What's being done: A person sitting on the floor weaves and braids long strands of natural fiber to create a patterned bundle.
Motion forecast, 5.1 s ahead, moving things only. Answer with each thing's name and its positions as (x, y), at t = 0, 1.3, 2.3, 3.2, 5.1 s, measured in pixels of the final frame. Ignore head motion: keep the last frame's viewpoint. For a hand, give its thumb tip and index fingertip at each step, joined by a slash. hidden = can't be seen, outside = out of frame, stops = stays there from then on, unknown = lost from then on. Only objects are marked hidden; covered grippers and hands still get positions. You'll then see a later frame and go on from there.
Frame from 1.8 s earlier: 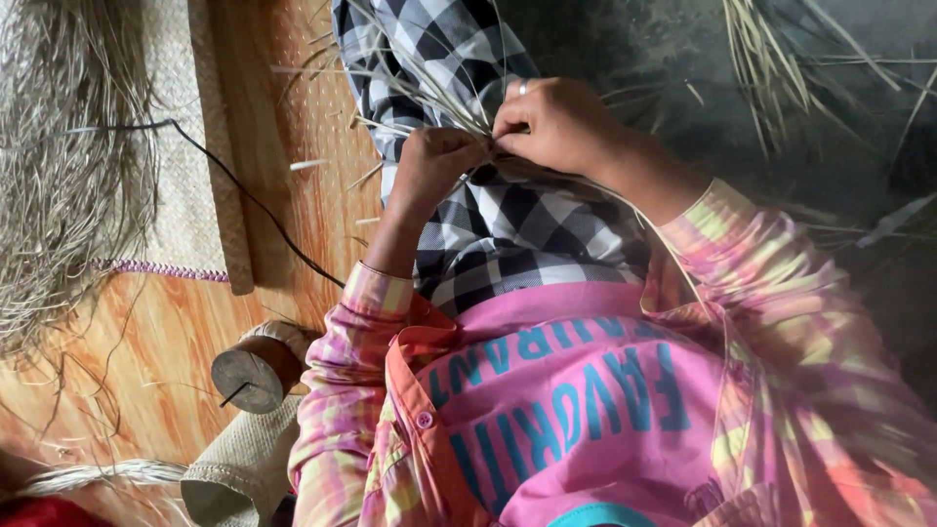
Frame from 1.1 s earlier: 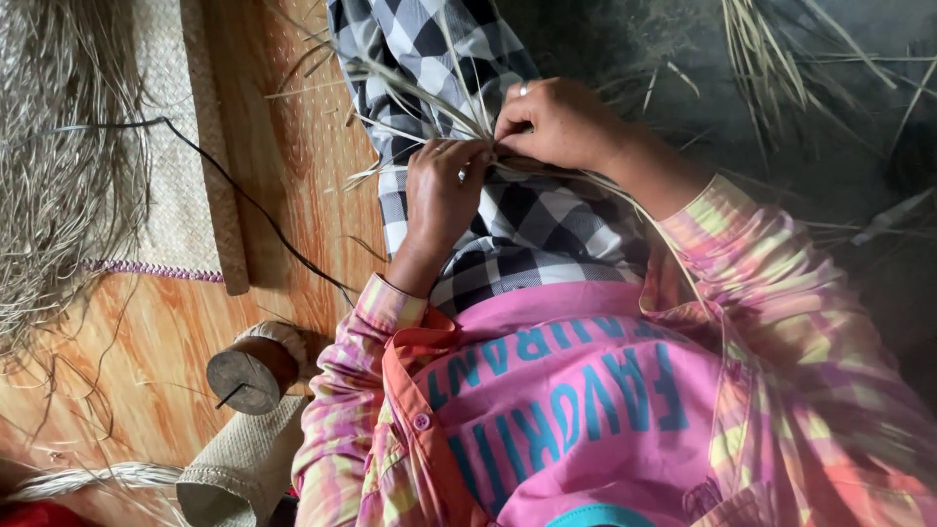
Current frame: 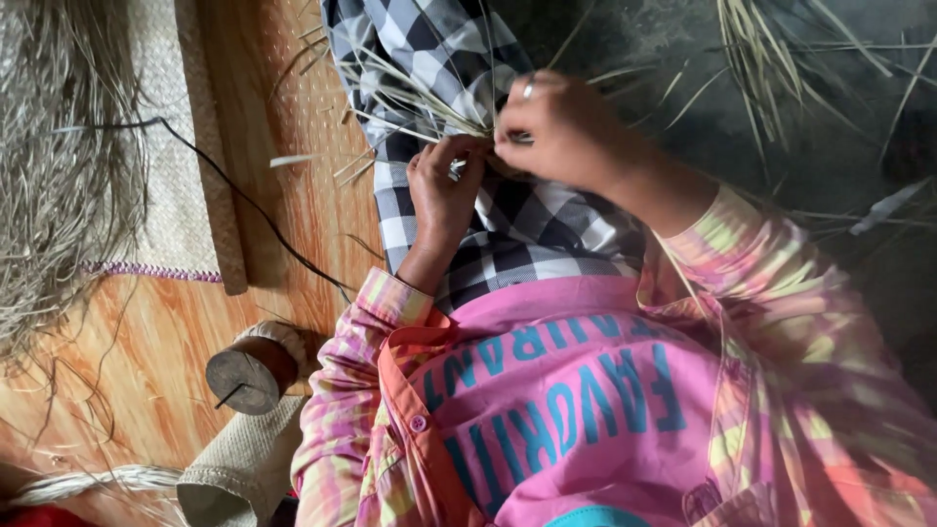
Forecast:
right hand: (503, 144)/(508, 139) (508, 173)/(498, 157) (499, 142)/(494, 140) (499, 136)/(473, 122) (544, 17)/(562, 20)

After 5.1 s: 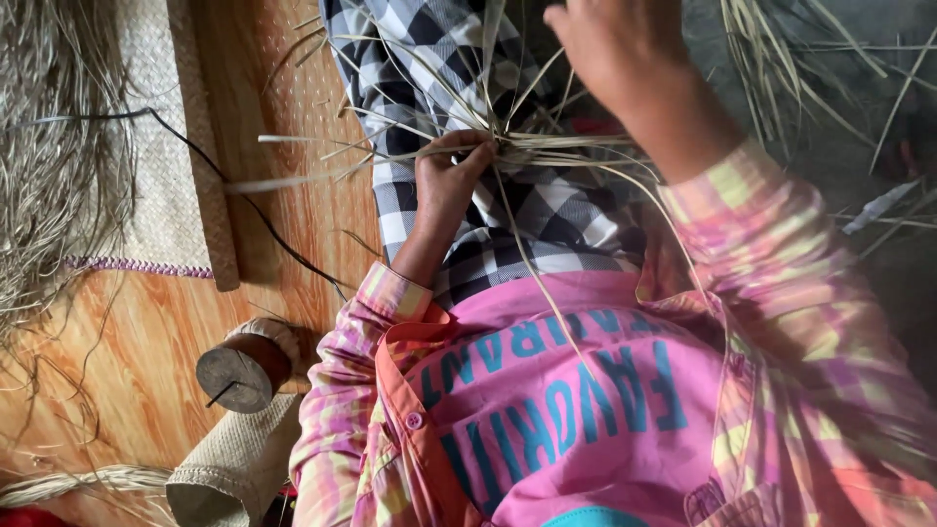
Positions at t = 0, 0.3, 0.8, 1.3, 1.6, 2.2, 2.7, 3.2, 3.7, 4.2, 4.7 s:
partly woven bundle of fiber strands: (498, 141) (498, 138) (485, 148) (485, 142) (480, 139) (492, 148) (506, 140) (494, 142) (512, 143) (488, 134) (511, 101)
left hand: (489, 148)/(490, 140) (491, 147)/(492, 138) (487, 154)/(481, 137) (489, 143)/(496, 143) (487, 147)/(497, 139) (492, 158)/(496, 146) (494, 142)/(494, 133) (494, 148)/(493, 145) (506, 147)/(496, 139) (489, 139)/(480, 141) (433, 148)/(434, 145)
right hand: (551, 13)/(569, 16) (514, 140)/(518, 128) (470, 124)/(476, 125) (483, 114)/(490, 117) (478, 103)/(479, 112) (473, 115)/(490, 117) (522, 154)/(527, 164) (498, 121)/(507, 126) (536, 177)/(539, 179) (491, 178)/(494, 127) (518, 122)/(517, 96)

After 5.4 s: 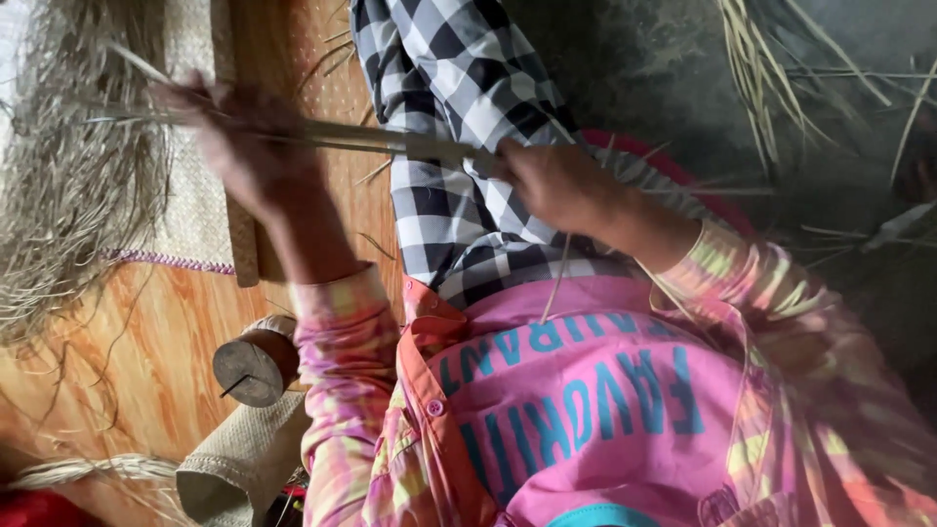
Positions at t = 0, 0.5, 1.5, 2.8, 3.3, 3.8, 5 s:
partly woven bundle of fiber strands: (483, 158) (489, 178) (466, 160) (478, 187) (458, 186) (451, 180) (466, 160)
bunch of loose flat fiber strips: (756, 62) (756, 62) (756, 62) hidden hidden (703, 11) (703, 11)
left hand: (164, 109)/(199, 64) (457, 184)/(479, 115) (416, 111)/(410, 91) (342, 124)/(352, 124) (317, 135)/(328, 131) (310, 133)/(318, 135) (295, 145)/(316, 139)
right hand: (503, 173)/(512, 169) (498, 192)/(525, 217) (481, 177)/(487, 166) unknown

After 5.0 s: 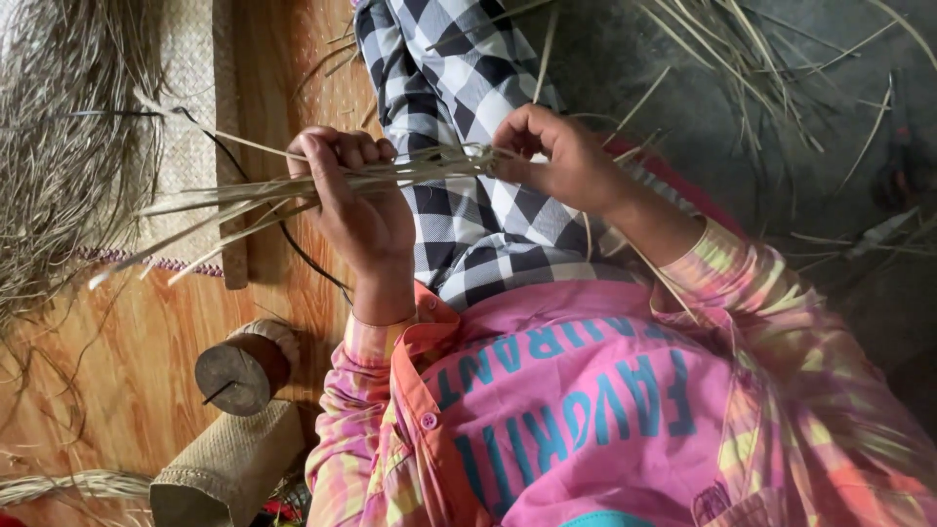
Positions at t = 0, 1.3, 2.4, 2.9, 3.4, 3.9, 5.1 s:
partly woven bundle of fiber strands: (476, 162) (488, 185) (492, 180) (520, 131) (519, 128) (514, 129) (503, 135)
left hand: (305, 140)/(326, 134) (269, 155)/(298, 143) (198, 149)/(216, 132) (353, 120)/(351, 110) (511, 141)/(506, 126) (509, 146)/(508, 132) (502, 139)/(506, 125)
right hand: (492, 166)/(497, 147) (506, 190)/(479, 158) (502, 181)/(483, 180) (537, 149)/(545, 154) (535, 147)/(548, 164) (526, 151)/(533, 136) (642, 156)/(648, 148)

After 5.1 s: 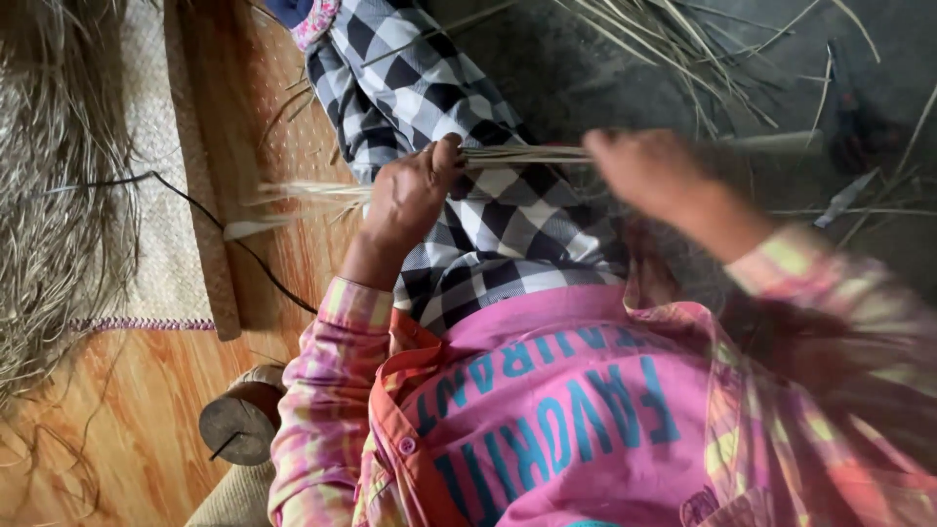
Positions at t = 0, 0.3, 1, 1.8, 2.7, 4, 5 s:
partly woven bundle of fiber strands: (458, 157) (479, 172) (503, 174) (473, 172) (463, 177) (476, 189) (503, 178)
left hand: (455, 162)/(456, 149) (479, 168)/(478, 159) (336, 140)/(341, 84) (465, 169)/(456, 171) (474, 189)/(466, 183) (267, 83)/(273, 105) (408, 143)/(396, 147)
right hand: (599, 158)/(605, 148) (622, 219)/(607, 158) (521, 178)/(530, 193) (489, 181)/(503, 184) (473, 182)/(469, 175) (485, 190)/(483, 186) (514, 191)/(538, 184)

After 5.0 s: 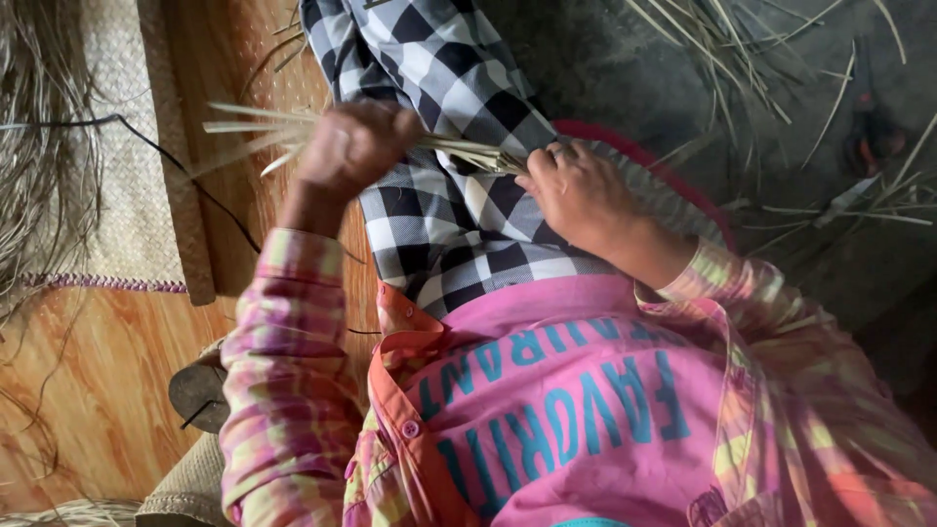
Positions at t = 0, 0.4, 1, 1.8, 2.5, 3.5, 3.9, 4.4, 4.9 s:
partly woven bundle of fiber strands: (508, 162) (522, 154) (517, 159) (521, 150) (515, 159) (482, 162) (517, 159) (585, 169) (630, 178)
left hand: (410, 117)/(397, 121) (464, 177)/(478, 66) (526, 154)/(510, 147) (510, 124)/(516, 116) (503, 144)/(502, 148) (463, 155)/(473, 148) (485, 153)/(498, 151) (480, 149)/(485, 154) (552, 90)/(553, 96)
right hand: (520, 177)/(545, 172) (534, 174)/(555, 164) (520, 180)/(534, 145) (540, 161)/(551, 165) (593, 145)/(601, 144) (688, 141)/(681, 138) (570, 220)/(552, 121) (639, 198)/(641, 174) (740, 204)/(746, 193)

